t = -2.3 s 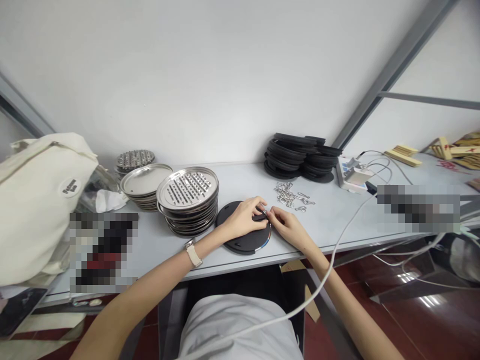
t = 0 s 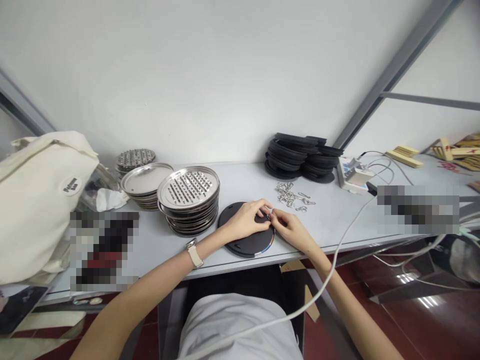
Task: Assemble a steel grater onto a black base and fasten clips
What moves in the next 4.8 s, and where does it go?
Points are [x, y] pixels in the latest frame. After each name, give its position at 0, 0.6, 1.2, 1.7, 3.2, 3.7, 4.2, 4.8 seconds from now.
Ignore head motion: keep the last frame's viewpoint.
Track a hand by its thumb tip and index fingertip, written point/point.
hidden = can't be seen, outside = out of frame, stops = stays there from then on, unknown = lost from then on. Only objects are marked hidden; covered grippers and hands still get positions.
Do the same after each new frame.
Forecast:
left hand: [269, 224]/[274, 211] [268, 221]/[275, 212] [268, 221]/[276, 212] [266, 220]/[275, 210] [268, 223]/[275, 203] [268, 224]/[273, 198] [267, 222]/[271, 197] [269, 224]/[273, 206]
right hand: [270, 217]/[279, 226] [270, 215]/[267, 221] [270, 216]/[264, 218] [270, 216]/[276, 226] stops

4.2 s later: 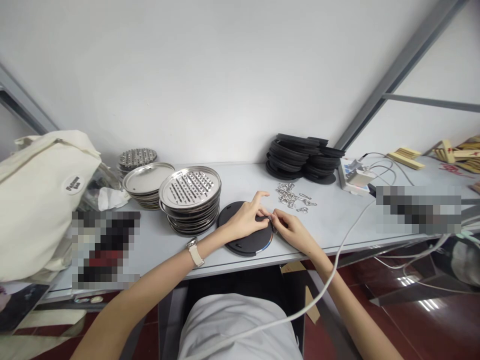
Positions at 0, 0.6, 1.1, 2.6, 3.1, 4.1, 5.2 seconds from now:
left hand: [268, 222]/[272, 198] [270, 225]/[274, 207] [270, 225]/[274, 206] [269, 226]/[274, 206] [270, 225]/[274, 206] [269, 225]/[276, 211] [269, 225]/[272, 207]

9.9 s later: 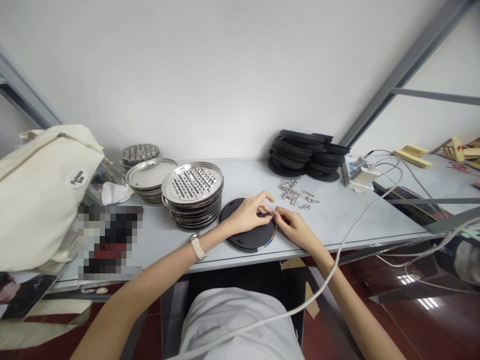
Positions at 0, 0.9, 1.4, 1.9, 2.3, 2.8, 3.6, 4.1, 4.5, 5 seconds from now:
right hand: [273, 214]/[282, 224] [272, 214]/[278, 223] [272, 212]/[280, 222] [271, 211]/[270, 219] [271, 212]/[274, 221] [271, 212]/[279, 222] stops

